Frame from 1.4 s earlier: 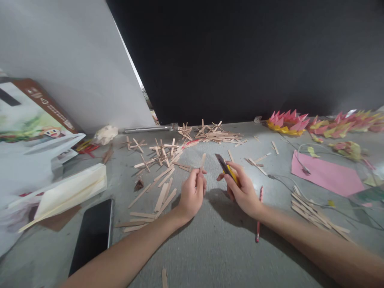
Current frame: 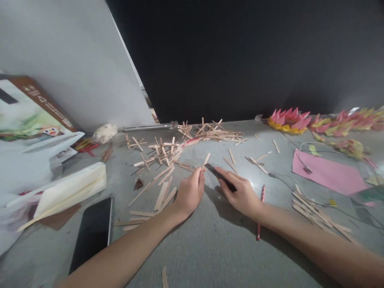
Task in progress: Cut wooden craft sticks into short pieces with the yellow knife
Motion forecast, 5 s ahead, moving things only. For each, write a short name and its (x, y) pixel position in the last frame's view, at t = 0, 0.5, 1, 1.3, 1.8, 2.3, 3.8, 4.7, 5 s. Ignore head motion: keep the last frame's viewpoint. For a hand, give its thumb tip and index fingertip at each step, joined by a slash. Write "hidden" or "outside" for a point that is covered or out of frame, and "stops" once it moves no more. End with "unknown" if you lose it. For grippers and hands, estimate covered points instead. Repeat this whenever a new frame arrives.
yellow utility knife: (223, 178) (223, 179) (222, 179) (224, 178) (223, 179) (222, 181) (220, 182) (225, 188) (228, 173)
right hand: (222, 182)/(214, 168) (220, 183)/(213, 172) (218, 182)/(212, 172) (221, 180)/(215, 169) (221, 182)/(213, 169) (220, 185)/(212, 172) (219, 186)/(210, 172) (220, 178)/(216, 174) (223, 175)/(219, 174)

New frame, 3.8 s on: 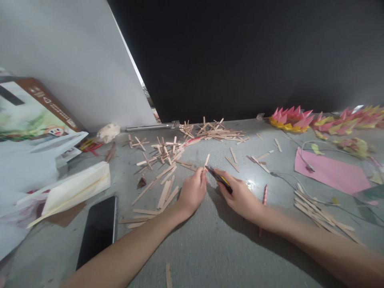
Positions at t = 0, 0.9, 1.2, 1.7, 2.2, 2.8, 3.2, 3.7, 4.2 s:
yellow utility knife: (222, 181) (227, 186) (229, 171) (228, 174) (227, 181) (225, 182) (219, 191) (215, 195) (215, 195)
wooden craft stick: (206, 164) (203, 163) (208, 164) (212, 182) (214, 182) (215, 181) (214, 184) stops
left hand: (205, 173)/(208, 173) (204, 171)/(206, 171) (209, 169)/(211, 175) (214, 184)/(209, 192) (215, 179)/(209, 193) (213, 180)/(207, 194) (216, 178)/(209, 191) stops
right hand: (220, 185)/(212, 171) (222, 177)/(218, 173) (224, 174)/(220, 173) (219, 178)/(218, 177) (215, 184)/(228, 190) (218, 183)/(217, 186) (224, 192)/(215, 187) (222, 191)/(218, 192) (222, 190)/(220, 194)

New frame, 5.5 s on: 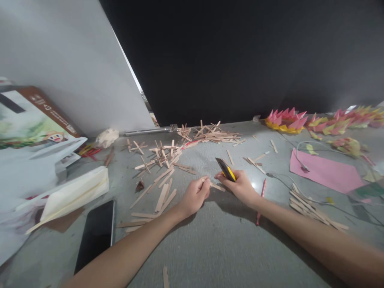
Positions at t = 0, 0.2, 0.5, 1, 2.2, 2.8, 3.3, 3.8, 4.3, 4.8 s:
yellow utility knife: (229, 172) (226, 176) (228, 173) (227, 172) (228, 170) (230, 171) (225, 178) (221, 191) (222, 191) (223, 198)
wooden craft stick: (215, 186) (215, 186) (216, 187) (214, 184) (213, 176) (217, 181) (200, 166) (205, 167) stops
left hand: (210, 178)/(206, 193) (210, 178)/(206, 193) (210, 178)/(205, 192) (211, 177)/(205, 191) (208, 176)/(208, 187) (214, 182)/(215, 193) (198, 173)/(203, 180) (203, 176)/(207, 183) (204, 176)/(207, 182) (204, 178)/(206, 185)
right hand: (217, 177)/(217, 182) (217, 181)/(216, 185) (219, 179)/(217, 183) (219, 179)/(217, 181) (218, 174)/(221, 180) (221, 175)/(222, 178) (220, 177)/(218, 180) (215, 184)/(210, 176) (215, 183)/(211, 175) (213, 183)/(206, 179)

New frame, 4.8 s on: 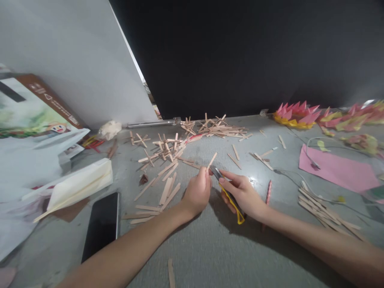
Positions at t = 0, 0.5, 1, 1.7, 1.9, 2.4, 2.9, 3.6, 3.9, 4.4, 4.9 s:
yellow utility knife: (228, 194) (230, 186) (229, 187) (230, 189) (230, 190) (228, 192) (229, 193) (231, 191) (228, 195) stops
right hand: (219, 178)/(211, 174) (223, 175)/(216, 166) (221, 177)/(214, 169) (220, 177)/(214, 170) (220, 177)/(213, 171) (219, 182)/(212, 181) (219, 178)/(212, 180) (219, 177)/(218, 182) (218, 179)/(212, 180) stops

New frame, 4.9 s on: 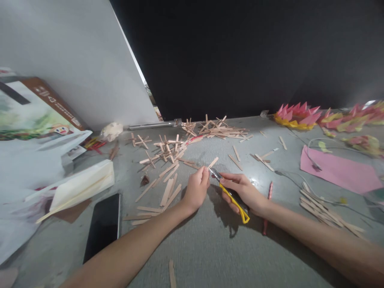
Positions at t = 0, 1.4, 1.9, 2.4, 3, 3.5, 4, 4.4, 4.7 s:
yellow utility knife: (229, 194) (230, 183) (231, 182) (228, 179) (227, 181) (230, 178) stops
wooden craft stick: (212, 164) (217, 176) (217, 176) (219, 180) (218, 180) (219, 177) (220, 178) (218, 176) (213, 177)
left hand: (208, 167)/(206, 181) (221, 181)/(219, 189) (221, 181)/(216, 190) (219, 181)/(217, 191) (220, 180)/(216, 188) (218, 179)/(216, 187) (218, 180)/(215, 188) (217, 175)/(212, 186) (223, 177)/(218, 179)
right hand: (220, 180)/(214, 182) (232, 183)/(217, 175) (232, 182)/(220, 177) (229, 180)/(222, 176) (228, 182)/(222, 178) (225, 178)/(219, 172) (225, 176)/(222, 175) (226, 174)/(227, 176) (225, 176)/(226, 178)

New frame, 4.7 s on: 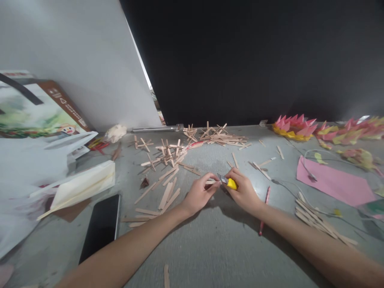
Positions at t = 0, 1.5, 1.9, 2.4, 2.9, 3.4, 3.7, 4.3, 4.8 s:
yellow utility knife: (230, 183) (225, 193) (226, 193) (226, 194) (227, 198) (227, 198) (228, 203) (228, 196) (225, 196)
wooden craft stick: (212, 182) (211, 168) (212, 168) stops
left hand: (222, 183)/(217, 185) (211, 176)/(211, 188) (212, 178)/(211, 189) (213, 179)/(212, 189) stops
right hand: (224, 183)/(225, 185) (220, 186)/(214, 184) (220, 185)/(214, 184) (220, 186)/(215, 186) (219, 185)/(215, 188) (217, 186)/(220, 193) (218, 185)/(218, 192) (220, 184)/(218, 188) (220, 186)/(216, 190)

